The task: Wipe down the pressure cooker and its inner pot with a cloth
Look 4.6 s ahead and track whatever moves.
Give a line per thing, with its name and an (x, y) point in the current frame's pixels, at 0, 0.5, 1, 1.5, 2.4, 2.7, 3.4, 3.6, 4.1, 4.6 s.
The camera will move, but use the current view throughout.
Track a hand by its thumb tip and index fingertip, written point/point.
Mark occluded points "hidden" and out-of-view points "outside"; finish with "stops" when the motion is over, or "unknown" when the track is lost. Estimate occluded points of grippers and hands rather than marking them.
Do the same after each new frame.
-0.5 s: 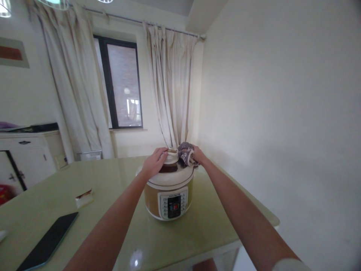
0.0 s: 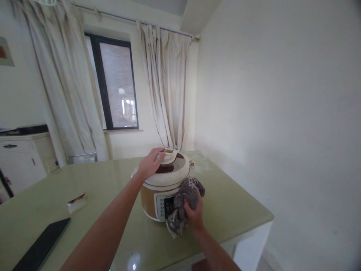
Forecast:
gray patterned cloth: (185, 202) (195, 193) (182, 186) (181, 191) (173, 197) (162, 193) (162, 194) (185, 195) (171, 195) (159, 192)
left hand: (163, 153)/(165, 150) (164, 154)/(166, 150) (159, 158)/(166, 151) (159, 158)/(165, 150) (158, 155)/(162, 146) stops
right hand: (186, 198)/(191, 189) (191, 187)/(189, 179) (180, 181)/(189, 173) (177, 193)/(183, 182) (167, 200)/(173, 190) (151, 212)/(158, 194) (151, 211)/(158, 194) (183, 193)/(187, 186) (165, 202)/(171, 188) (152, 210)/(154, 193)

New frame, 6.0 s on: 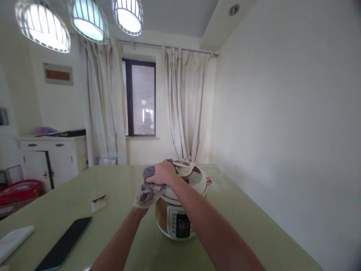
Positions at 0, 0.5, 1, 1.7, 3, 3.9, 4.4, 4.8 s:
gray patterned cloth: (151, 185) (153, 193) (161, 193) (200, 168) (195, 174) (194, 166) (199, 170) (185, 161)
right hand: (145, 183)/(154, 173) (148, 191)/(152, 178) (154, 197)/(157, 179) (195, 163)/(196, 163) (193, 170)/(196, 169) (189, 163)/(188, 161) (194, 168)/(191, 163) (183, 158)/(179, 159)

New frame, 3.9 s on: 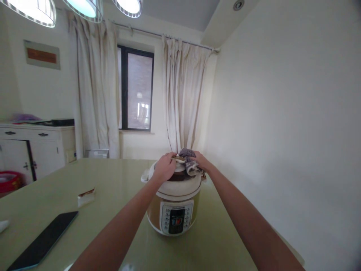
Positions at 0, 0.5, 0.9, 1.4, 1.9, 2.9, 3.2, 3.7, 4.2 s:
gray patterned cloth: (190, 161) (194, 165) (180, 156) (190, 160) (189, 158) (187, 155) (193, 168) (191, 160) (190, 160)
right hand: (184, 158)/(184, 156) (189, 163)/(187, 158) (178, 153)/(174, 153) (188, 159)/(186, 159) unknown

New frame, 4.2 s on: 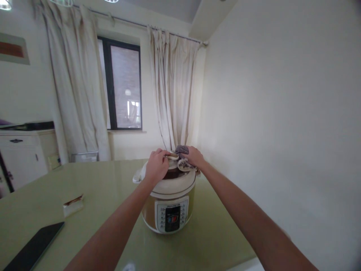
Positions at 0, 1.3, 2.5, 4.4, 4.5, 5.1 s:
gray patterned cloth: (184, 157) (195, 163) (201, 177) (186, 166) (186, 162) (187, 168)
right hand: (180, 154)/(182, 151) (191, 155)/(189, 155) (200, 169)/(199, 165) (182, 163)/(183, 157) (182, 159)/(184, 155) (183, 163)/(185, 158)

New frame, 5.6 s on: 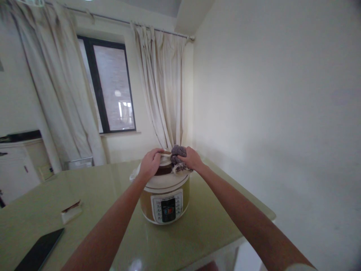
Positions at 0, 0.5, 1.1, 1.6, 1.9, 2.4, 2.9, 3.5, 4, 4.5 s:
gray patterned cloth: (179, 158) (181, 153) (181, 165) (187, 156) (191, 161) (189, 158) (201, 169) (196, 170) (203, 164) (185, 151)
left hand: (158, 153)/(164, 152) (159, 155)/(165, 152) (158, 154)/(163, 150) (159, 154)/(164, 151) (159, 155)/(165, 152) (159, 156)/(165, 152) (159, 155)/(166, 151) (161, 155)/(167, 150) (163, 148)/(165, 151) (166, 151)/(167, 154)
right hand: (177, 156)/(180, 152) (176, 149)/(179, 148) (176, 161)/(179, 155) (182, 149)/(180, 152) (188, 158)/(187, 153) (184, 149)/(184, 153) (197, 163)/(196, 164) (193, 166)/(193, 161) (197, 161)/(200, 152) (179, 147)/(180, 146)

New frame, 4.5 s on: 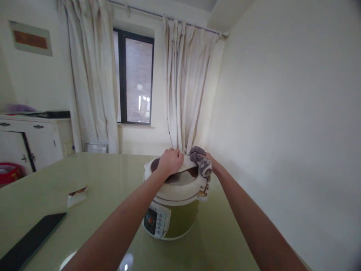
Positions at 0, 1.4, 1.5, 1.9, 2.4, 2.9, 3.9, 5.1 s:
gray patterned cloth: (201, 160) (202, 166) (200, 176) (190, 229) (202, 203) (158, 195) (152, 158) (184, 193)
white and gold pressure cooker: (174, 197) (170, 200) (170, 201) (168, 204) (166, 201) (164, 204) stops
left hand: (180, 156)/(180, 160) (179, 158)/(178, 161) (178, 158)/(177, 160) (179, 157)/(176, 160) (179, 156)/(178, 157) (143, 148)/(150, 148) (155, 154)/(154, 155) (191, 213)/(200, 202)

